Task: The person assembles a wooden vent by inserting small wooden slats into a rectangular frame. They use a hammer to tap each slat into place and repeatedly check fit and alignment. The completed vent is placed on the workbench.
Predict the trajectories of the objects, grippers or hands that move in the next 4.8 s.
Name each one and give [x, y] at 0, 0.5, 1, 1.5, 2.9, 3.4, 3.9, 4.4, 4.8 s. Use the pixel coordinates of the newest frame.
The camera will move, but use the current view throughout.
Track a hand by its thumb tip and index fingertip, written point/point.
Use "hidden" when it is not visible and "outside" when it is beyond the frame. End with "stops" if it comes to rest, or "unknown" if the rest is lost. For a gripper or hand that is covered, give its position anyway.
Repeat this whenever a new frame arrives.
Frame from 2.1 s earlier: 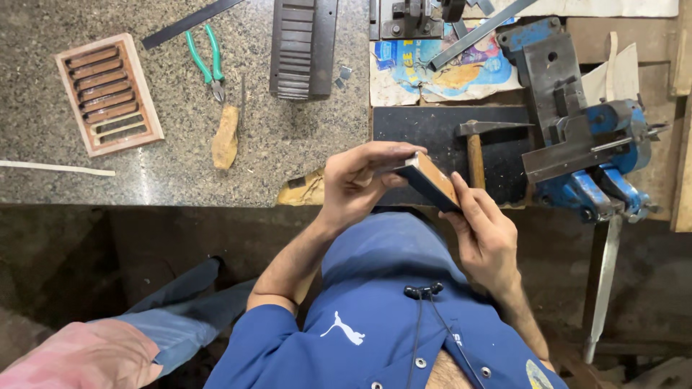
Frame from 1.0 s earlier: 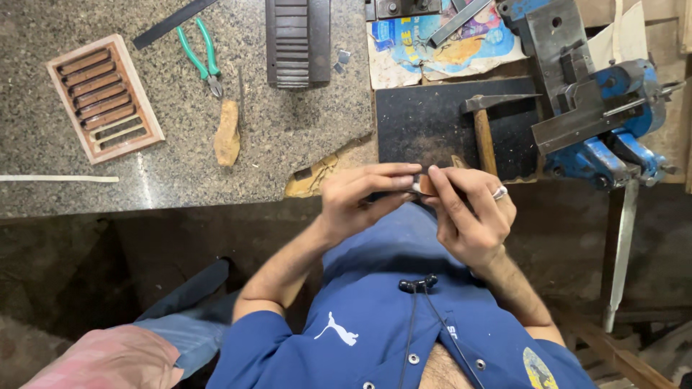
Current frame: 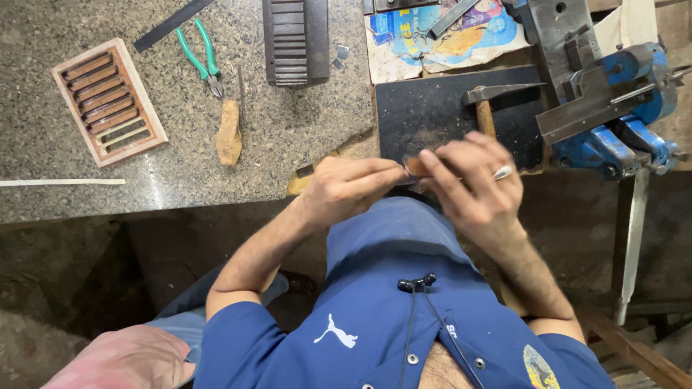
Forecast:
small rounded wooden slat: [415, 168] [427, 133] [426, 127] [430, 126] [448, 100] [435, 43] stops
dark bent steel strip: [408, 179] [425, 145] [426, 138] [428, 137] [436, 127] [445, 127] [584, 17] [607, 14] [605, 22]
long steel lever of the blue bending machine: [634, 245] [634, 245] [634, 245] [634, 245] [634, 245] [634, 245] [640, 224] [627, 253] [615, 249]
left hand: [393, 182]/[400, 172] [385, 161]/[386, 151] [391, 155]/[392, 145] [390, 155]/[390, 146] [409, 146]/[410, 137] [409, 143]/[410, 134] [531, 50]/[530, 39] [575, 30]/[577, 18] [571, 34]/[577, 25]
right hand: [431, 176]/[435, 153] [472, 125]/[460, 118] [460, 115]/[455, 118] [474, 109]/[463, 106] [479, 99]/[471, 91] [512, 140]/[501, 134] [601, 249]/[656, 253] [631, 295]/[646, 313] [624, 291]/[639, 310]

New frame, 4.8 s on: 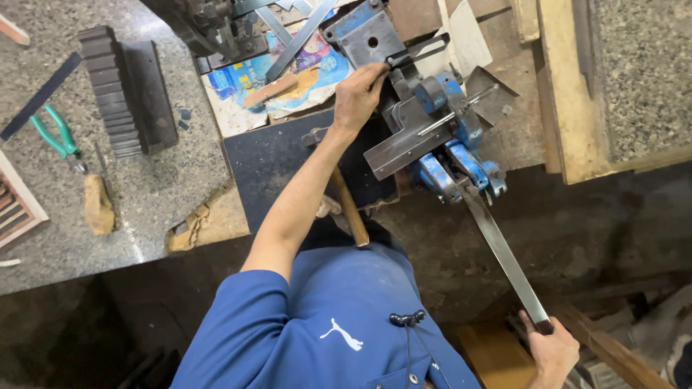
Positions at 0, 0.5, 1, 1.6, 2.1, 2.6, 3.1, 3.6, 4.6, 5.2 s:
small rounded wooden slat: [270, 91] [270, 91] [270, 91] [270, 91] [270, 91] [270, 91] [270, 91] [270, 96] [285, 180] [183, 194]
dark bent steel strip: [415, 53] [415, 49] [411, 52] [407, 43] [415, 41] [378, 154] [251, 190] [149, 198] [155, 199] [155, 197]
long steel lever of the blue bending machine: [507, 259] [507, 261] [495, 252] [499, 253] [509, 252] [472, 277] stops
left hand: [388, 68]/[390, 59] [390, 68]/[390, 60] [389, 69]/[391, 59] [391, 72]/[394, 63] [389, 58]/[386, 46] [326, 154]/[328, 143] [233, 180]/[241, 165] [128, 185]/[143, 175] [136, 189]/[150, 185] [138, 193]/[154, 184]
right hand: [519, 302]/[538, 319] [512, 300]/[530, 313] [511, 299]/[527, 300] [512, 306]/[528, 304] [520, 307]/[542, 304] [427, 209]/[457, 174] [259, 175]/[259, 161] [246, 111]/[262, 94] [276, 195]/[287, 177] [189, 222]/[182, 194]

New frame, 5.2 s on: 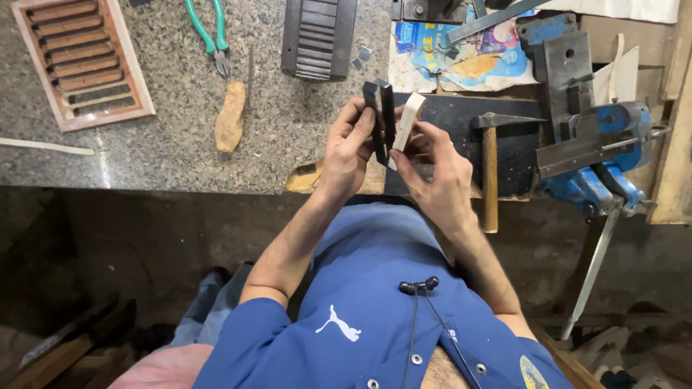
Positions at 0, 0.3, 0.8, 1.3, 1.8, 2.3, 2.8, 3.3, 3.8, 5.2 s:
small rounded wooden slat: [405, 126] [407, 125] [408, 132] [406, 134] [437, 148] [419, 144] stops
dark bent steel strip: [379, 121] [389, 124] [393, 122] [392, 124] [372, 128] [451, 112] [576, 77] [552, 82] [549, 85] [557, 78]
long steel lever of the blue bending machine: [591, 272] [591, 272] [591, 272] [591, 272] [591, 272] [591, 272] [569, 265] [556, 288] [552, 284] [553, 276]
left hand: [367, 111]/[381, 108] [383, 121]/[394, 122] [392, 127]/[395, 114] [389, 130]/[394, 112] [373, 126]/[370, 107] [438, 130]/[452, 108] [551, 87]/[574, 75] [530, 88]/[554, 80] [527, 88]/[550, 81] [536, 85]/[567, 78]
right hand: [399, 156]/[420, 126] [396, 158]/[415, 127] [395, 167]/[412, 136] [393, 167]/[412, 143] [411, 154]/[430, 140] [465, 186]/[484, 174] [555, 287]/[577, 296] [562, 324]/[573, 337] [559, 319]/[570, 329] [554, 316]/[564, 319]

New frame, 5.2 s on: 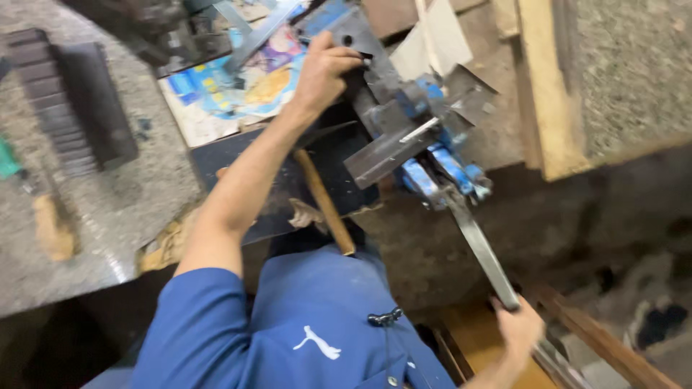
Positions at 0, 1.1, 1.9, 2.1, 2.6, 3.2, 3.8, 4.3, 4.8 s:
small rounded wooden slat: [223, 174] [223, 174] [128, 215] [95, 207] [81, 218] [120, 215] [134, 197] [119, 216] [125, 217]
dark bent steel strip: [361, 61] [210, 147] [69, 218] [51, 222] [58, 217] [78, 194] [102, 192] [94, 214] [101, 216]
long steel lever of the blue bending machine: [482, 251] [464, 258] stops
left hand: [345, 74]/[370, 56] [189, 148]/[200, 128] [41, 215]/[47, 193] [29, 222]/[35, 201] [29, 235]/[34, 224] [23, 235]/[28, 168] [79, 214]/[86, 191] [105, 239]/[58, 219] [109, 236]/[79, 223]
right hand: [491, 294]/[506, 293] [318, 209]/[321, 191] [124, 247]/[119, 217] [116, 242]/[98, 218] [118, 237]/[90, 219] [169, 239]/[152, 201] [180, 223]/[151, 201] [166, 241]/[134, 220] [170, 247]/[143, 223]

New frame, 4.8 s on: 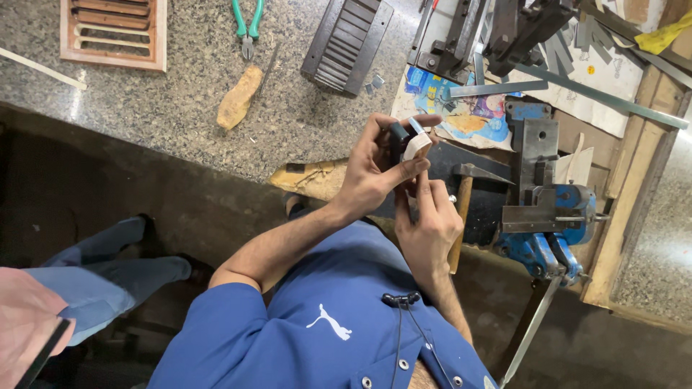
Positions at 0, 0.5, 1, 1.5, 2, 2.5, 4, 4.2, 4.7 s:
small rounded wooden slat: [417, 152] [410, 156] [413, 154] [437, 165] [423, 179] [432, 178] hidden hidden hidden
dark bent steel strip: [402, 140] [404, 126] [407, 133] [424, 165] [412, 174] [423, 173] [313, 122] [315, 87] [317, 71]
wooden-handled hammer: [463, 207] [463, 207] [463, 207] [463, 207] [463, 207] [463, 207] [470, 201] [448, 199] [370, 112]
left hand: [421, 160]/[405, 136] [413, 138]/[417, 95] [415, 133]/[426, 98] [413, 147]/[446, 124] [408, 146]/[431, 138] [421, 154]/[442, 144] [315, 111]/[330, 113] [322, 78]/[332, 76] [334, 67]/[334, 65]
right hand: [401, 192]/[419, 165] [399, 195]/[411, 165] [409, 190]/[417, 163] [418, 189]/[441, 156] [409, 195]/[441, 165] [415, 192]/[436, 167] [463, 209]/[470, 213] [457, 198]/[443, 188] [371, 125]/[388, 106]

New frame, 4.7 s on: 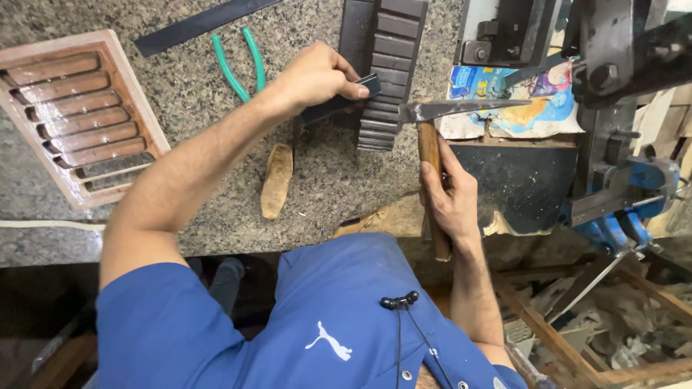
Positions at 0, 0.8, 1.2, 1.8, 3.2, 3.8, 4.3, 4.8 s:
small rounded wooden slat: hidden hidden hidden [382, 200] [424, 235] [404, 205] [415, 201] [434, 229]
dark bent steel strip: [342, 100] [343, 102] [343, 99] [374, 194] [411, 232] [404, 187] [414, 186] [417, 222]
wooden-handled hammer: [431, 168] [415, 131] [423, 145] [456, 216] [453, 291] stops
left hand: [363, 93]/[359, 85] [365, 97]/[364, 93] [364, 96]/[361, 87] [369, 177]/[397, 176] [417, 237]/[434, 217] [404, 203]/[408, 172] [414, 206]/[418, 177] [423, 248]/[437, 208]
right hand: [427, 165]/[441, 132] [413, 150]/[426, 110] [423, 167]/[443, 133] [454, 200]/[464, 181] [407, 254]/[418, 220] [407, 225]/[410, 209] [416, 216]/[420, 200] [431, 232]/[460, 232]

